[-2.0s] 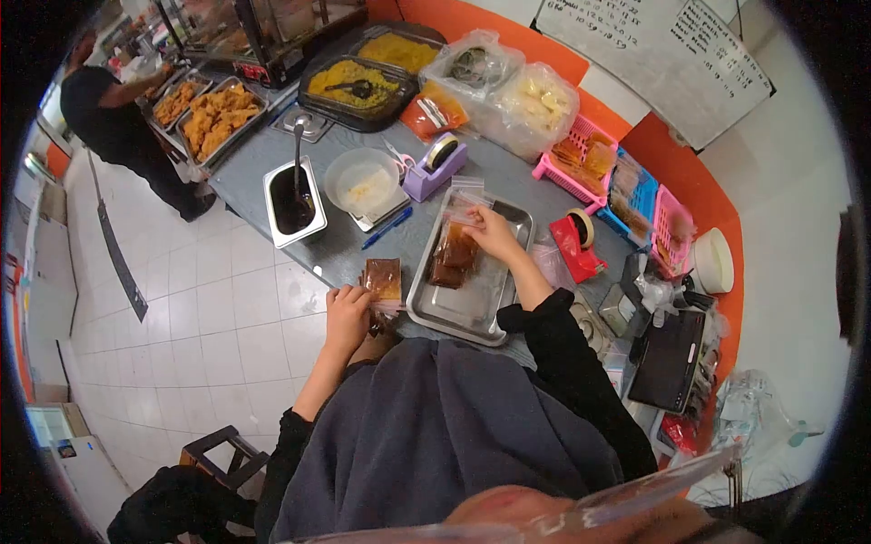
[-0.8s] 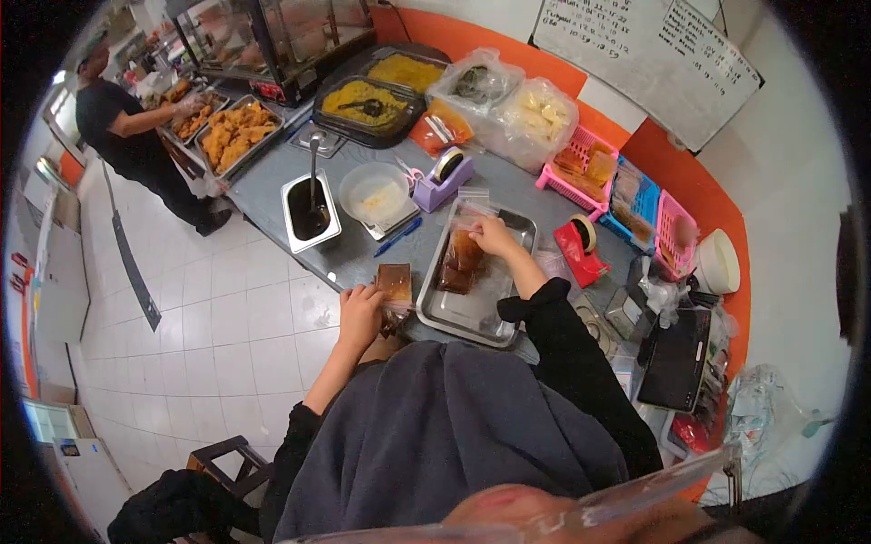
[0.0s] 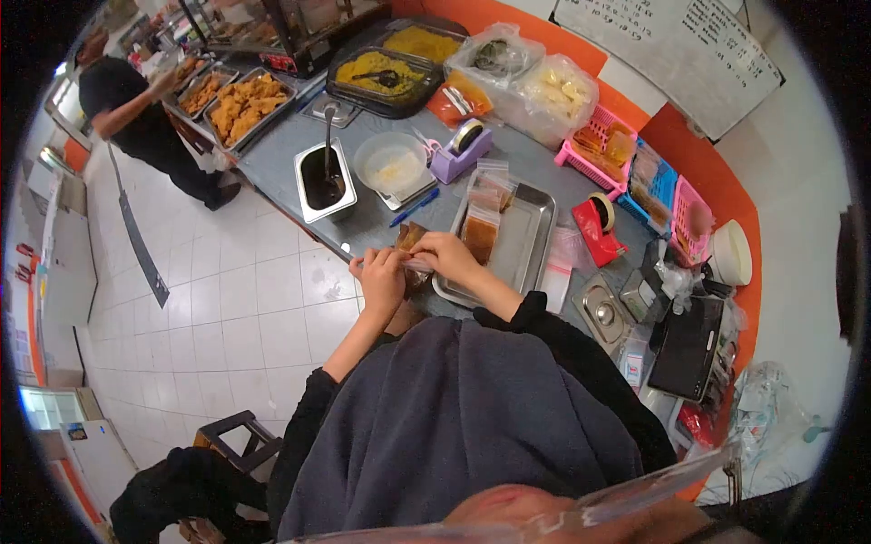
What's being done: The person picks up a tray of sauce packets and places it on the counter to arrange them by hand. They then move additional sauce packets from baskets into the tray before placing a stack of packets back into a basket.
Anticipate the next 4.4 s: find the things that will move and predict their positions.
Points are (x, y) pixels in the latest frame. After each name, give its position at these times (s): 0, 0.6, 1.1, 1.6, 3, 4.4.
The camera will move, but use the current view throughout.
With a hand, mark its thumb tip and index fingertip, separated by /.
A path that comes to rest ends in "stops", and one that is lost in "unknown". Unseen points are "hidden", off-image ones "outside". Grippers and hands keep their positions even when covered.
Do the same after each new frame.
stack of brown sauce packets: (414, 267) (414, 265) (415, 265) (415, 266) (418, 249) (419, 255)
brown sauce packet: (479, 235) (478, 236) (479, 235) (476, 241) (429, 221) (426, 224)
right hand: (420, 256)/(417, 250) (483, 217)/(487, 203) (486, 218)/(489, 212) (479, 227)/(483, 223) (419, 259)/(415, 254) (489, 194)/(492, 188)

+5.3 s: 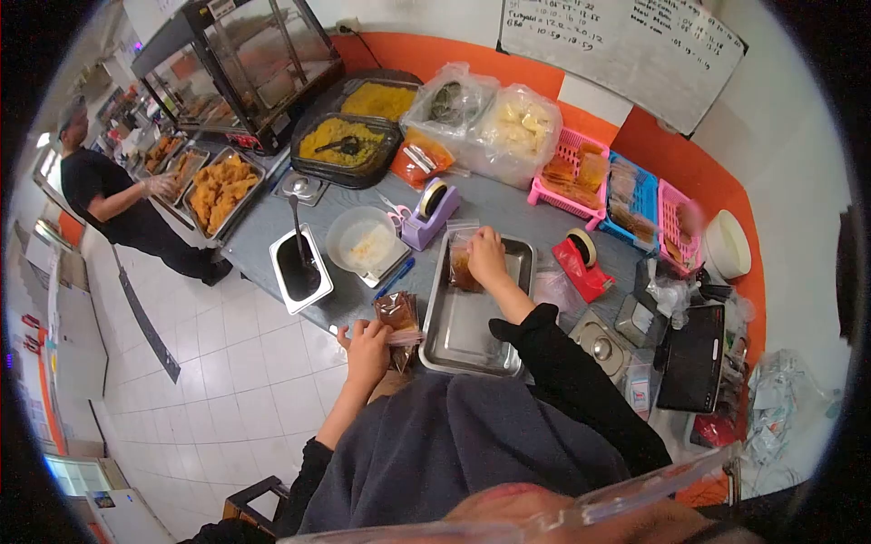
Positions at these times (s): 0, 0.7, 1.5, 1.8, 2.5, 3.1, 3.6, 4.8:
stack of brown sauce packets: (400, 332) (400, 332) (401, 331) (399, 331) (389, 336) (368, 347) (371, 341) (397, 326)
small bunch of brown sauce packets: (464, 264) (464, 270) (461, 264) (466, 271) (651, 185) (641, 191) (642, 184) (638, 181)
left hand: (383, 342)/(390, 331) (383, 341)/(391, 331) (382, 340)/(389, 332) (384, 339)/(392, 331) (374, 349)/(382, 335) (363, 369)/(365, 351) (365, 362)/(369, 348) (384, 333)/(391, 323)
right hand: (471, 250)/(471, 244) (472, 254)/(471, 241) (464, 246)/(462, 242) (470, 256)/(467, 250) (658, 174)/(657, 167) (647, 180)/(648, 173) (634, 201)/(634, 203) (396, 336)/(393, 316)

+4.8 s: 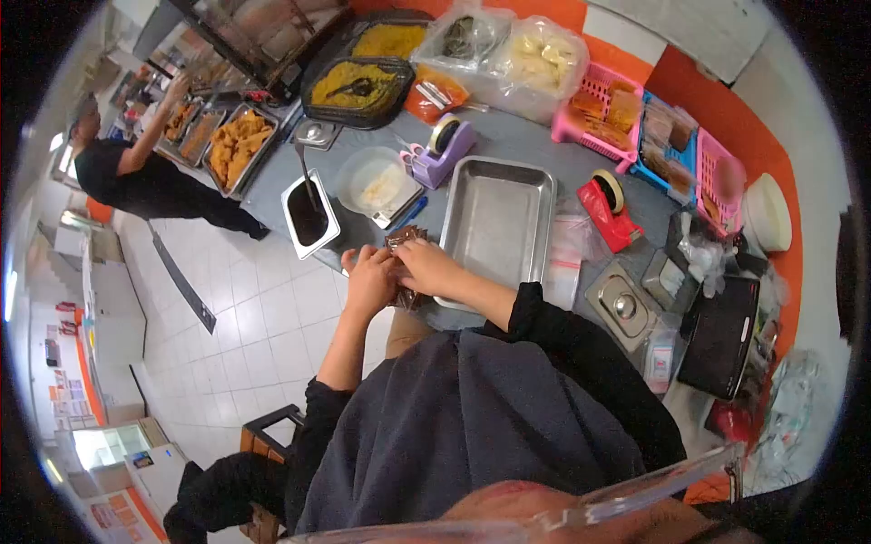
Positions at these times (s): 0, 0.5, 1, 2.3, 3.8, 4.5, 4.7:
stack of brown sauce packets: (406, 268) (428, 261) (695, 118) (683, 139) stops
left hand: (390, 276)/(396, 265) (416, 254)/(419, 248) (414, 246)/(410, 235) (417, 258)/(409, 250) stops
right hand: (401, 280)/(399, 258) (432, 258)/(433, 252) (702, 126)/(695, 116) (693, 146)/(691, 131) (688, 172)/(687, 175) (672, 123)/(676, 126) (671, 120)/(675, 132)

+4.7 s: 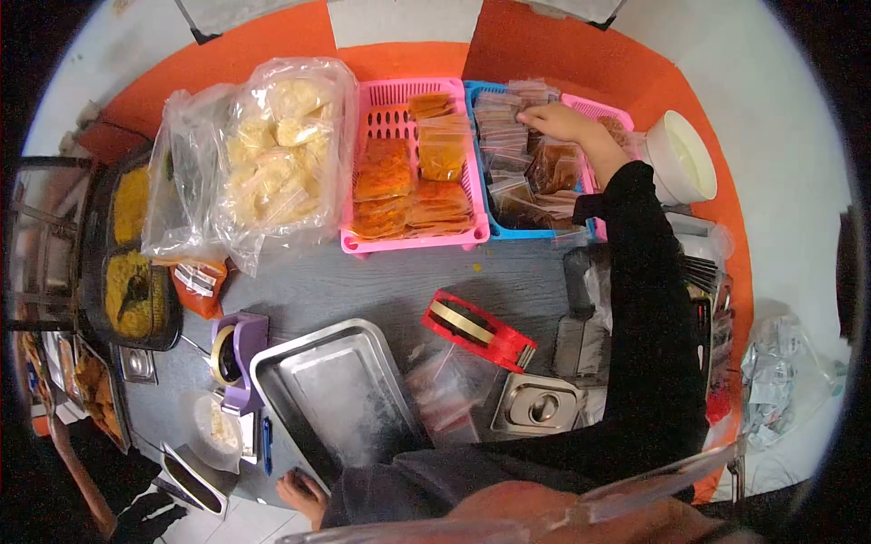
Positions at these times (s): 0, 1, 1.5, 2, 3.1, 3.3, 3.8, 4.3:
stack of brown sauce packets: (553, 165) (547, 162) (567, 172) (568, 171) (592, 180) (592, 180) hidden hidden
left hand: (303, 476)/(291, 471) (303, 477)/(291, 471) (304, 476)/(292, 471) (302, 474)/(290, 470) (305, 470)/(289, 464) (308, 471)/(291, 464) (307, 484)/(295, 479) (379, 527)/(370, 524)
right hand: (520, 115)/(530, 124) (538, 173)/(543, 128) (570, 182)/(566, 151) (569, 230)/(549, 201) (563, 202)/(567, 176) (561, 368)/(574, 328) outside (391, 522)/(393, 519)

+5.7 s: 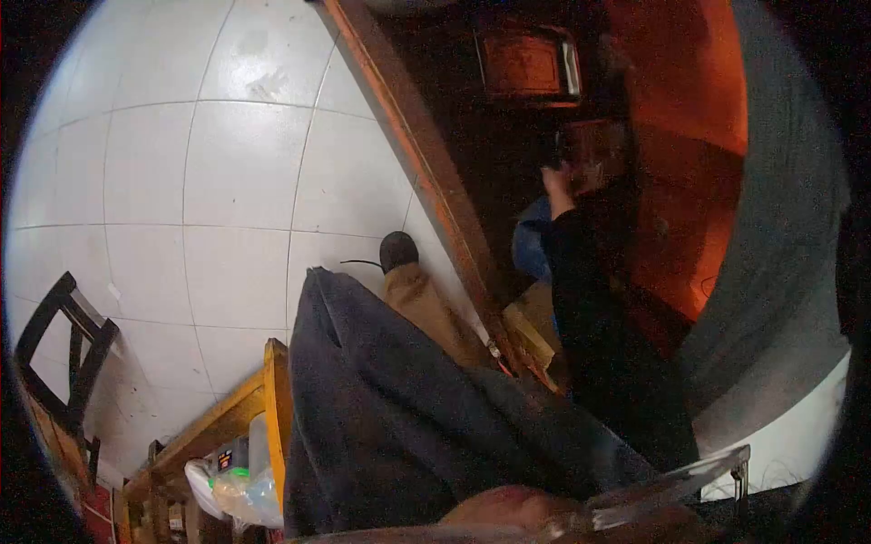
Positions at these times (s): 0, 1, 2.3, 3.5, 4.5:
tray of sauce packets: (591, 154) (484, 204) (780, 301) stops
left hand: (309, 386)/(316, 384) (262, 422)/(281, 404) (771, 469)/(733, 459) (784, 322)/(803, 289) (777, 340)/(783, 328)
right hand: (544, 166)/(568, 159) (484, 285)/(483, 258) (763, 341)/(761, 324) (742, 358)/(749, 337) (760, 384)/(761, 379)

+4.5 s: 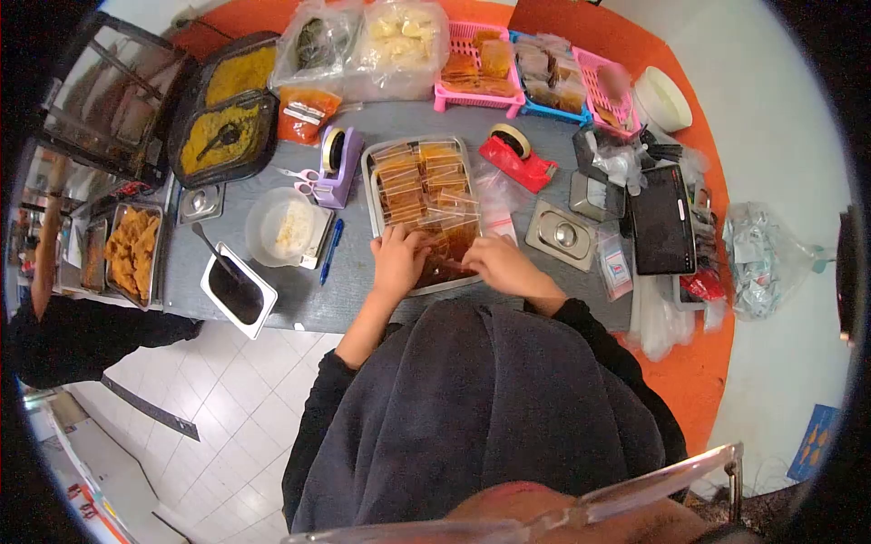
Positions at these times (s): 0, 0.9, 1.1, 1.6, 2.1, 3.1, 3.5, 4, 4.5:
orange-red sauce packet: (453, 250) (422, 266) (432, 276) (458, 248) (446, 228) (449, 214) (454, 213) (454, 213) hidden
orange-red sauce packet: hidden hidden hidden hidden hidden hidden (460, 256) (467, 258) (456, 216)
left hand: (425, 251)/(424, 235) (413, 267)/(410, 260) (425, 279)/(423, 270) (429, 278)/(436, 265) (443, 279)/(452, 268) (441, 268)/(449, 254) (440, 269)/(447, 254) (454, 270)/(464, 256) (451, 267)/(458, 255)
right hand: (473, 266)/(471, 261) (436, 258)/(435, 252) (442, 275)/(439, 267) (472, 237)/(471, 231) (452, 226)/(451, 219) (459, 230)/(457, 225) (464, 245)/(465, 242) (471, 247)/(468, 241) (467, 202)/(471, 197)

